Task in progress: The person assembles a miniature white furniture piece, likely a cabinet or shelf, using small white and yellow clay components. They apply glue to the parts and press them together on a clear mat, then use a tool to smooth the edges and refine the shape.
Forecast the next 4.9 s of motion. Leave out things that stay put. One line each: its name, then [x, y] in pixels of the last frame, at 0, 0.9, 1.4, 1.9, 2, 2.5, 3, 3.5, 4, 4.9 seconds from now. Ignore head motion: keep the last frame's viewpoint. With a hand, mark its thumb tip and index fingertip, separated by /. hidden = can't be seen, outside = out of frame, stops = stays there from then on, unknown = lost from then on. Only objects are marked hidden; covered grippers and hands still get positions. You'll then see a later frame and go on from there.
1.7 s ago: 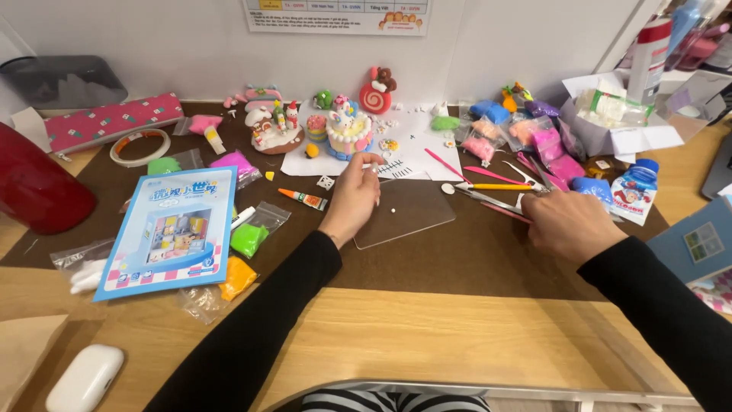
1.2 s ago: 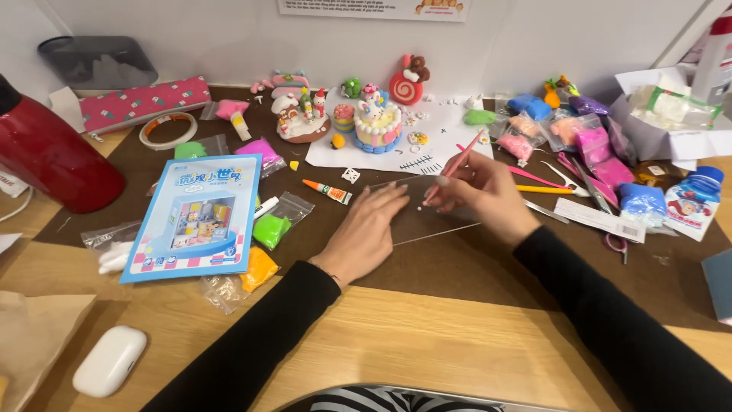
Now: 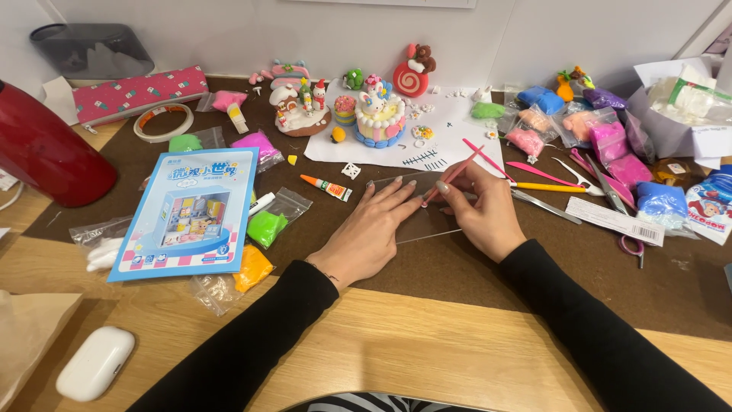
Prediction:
light pink sculpting tool: [454, 174] [503, 184] stops
left hand: [386, 223]/[423, 201] [384, 201]/[407, 181] [391, 207]/[409, 193] [389, 203]/[407, 189] [404, 204]/[406, 195] [398, 192]/[406, 173] [408, 199]/[385, 226] [393, 189]/[392, 193] [404, 203]/[393, 198] [397, 186]/[401, 176]
right hand: [439, 185]/[438, 183] [413, 232]/[415, 194] [413, 238]/[416, 211] [417, 228]/[421, 198] [416, 232]/[423, 208] [414, 227]/[427, 201] [412, 236]/[419, 213] [420, 218]/[429, 200] [401, 241]/[409, 212] [412, 226]/[423, 204]

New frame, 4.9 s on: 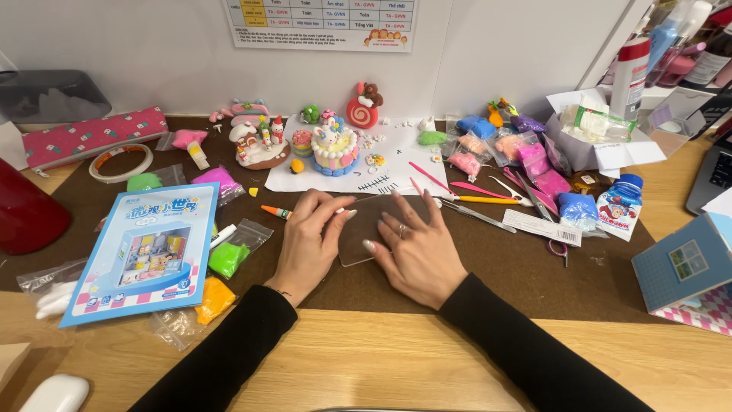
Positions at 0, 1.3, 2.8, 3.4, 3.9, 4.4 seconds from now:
left hand: [349, 209]/[353, 200] [359, 219]/[351, 218] [352, 219]/[349, 214] [346, 210]/[348, 201] [360, 217]/[338, 232] [347, 207]/[345, 218]
right hand: [366, 245]/[377, 225] [365, 246]/[373, 226] [357, 245]/[370, 214] [347, 262]/[362, 221] [359, 251]/[378, 222] [352, 261]/[364, 222]

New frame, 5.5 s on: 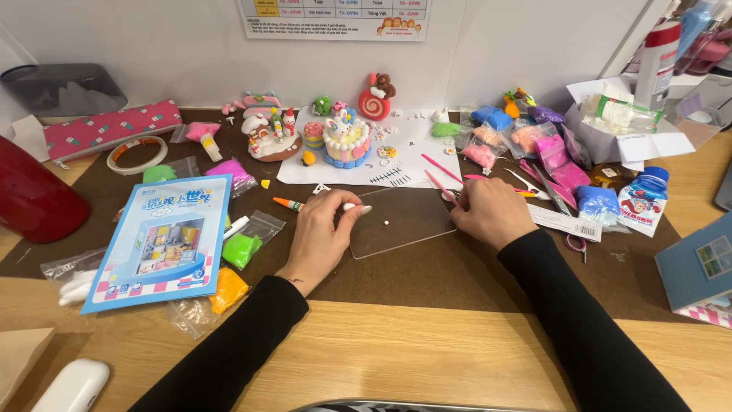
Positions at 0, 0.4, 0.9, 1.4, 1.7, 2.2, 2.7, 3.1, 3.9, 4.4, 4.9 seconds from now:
light pink sculpting tool: [443, 191] [422, 180] [418, 181] [420, 169] [408, 178] [392, 194] [422, 192] stops
metal tweezers: [496, 211] [496, 211] [496, 211] [496, 211] [496, 211] [496, 211] [496, 211] [487, 197] [468, 303] [470, 309] [447, 311]
small white clay lump: [349, 207] [349, 200] hidden hidden hidden hidden hidden hidden [411, 254] [402, 255] [380, 248]
left hand: [363, 208]/[359, 205] [345, 203]/[362, 194] [367, 209]/[369, 219] [400, 211]/[407, 215] [451, 254]/[457, 282] [461, 263]/[460, 294] [503, 315]/[493, 344] [486, 283]/[484, 311] [482, 261]/[478, 263] [480, 262]/[466, 273] [454, 246]/[444, 262]
right hand: [457, 213]/[465, 212] [442, 203]/[442, 206] [400, 208]/[404, 210] [409, 193]/[402, 201] [403, 193]/[398, 209] [419, 206]/[452, 232] [498, 198]/[507, 192] [501, 208]/[503, 204] [504, 319]/[482, 271] [504, 323]/[483, 275] [483, 317]/[463, 252]

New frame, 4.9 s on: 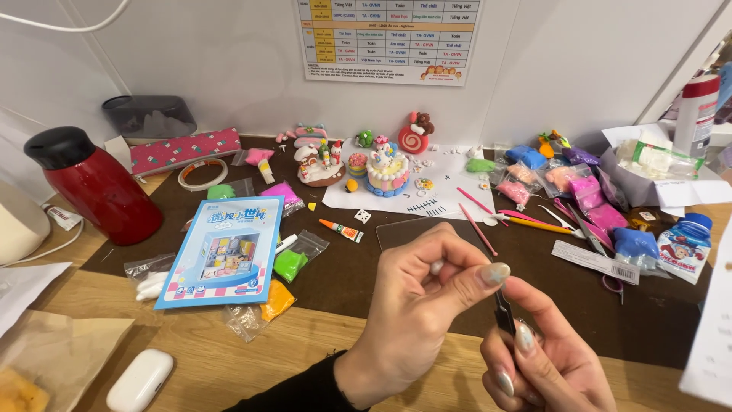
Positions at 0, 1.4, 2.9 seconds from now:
metal tweezers: [504, 315] [536, 351] [617, 370]
left hand: [501, 270]/[491, 283] [535, 316]/[548, 309] [525, 290]/[523, 320]
right hand: [522, 340]/[503, 279] [542, 352]/[494, 340] [615, 384]/[575, 355]

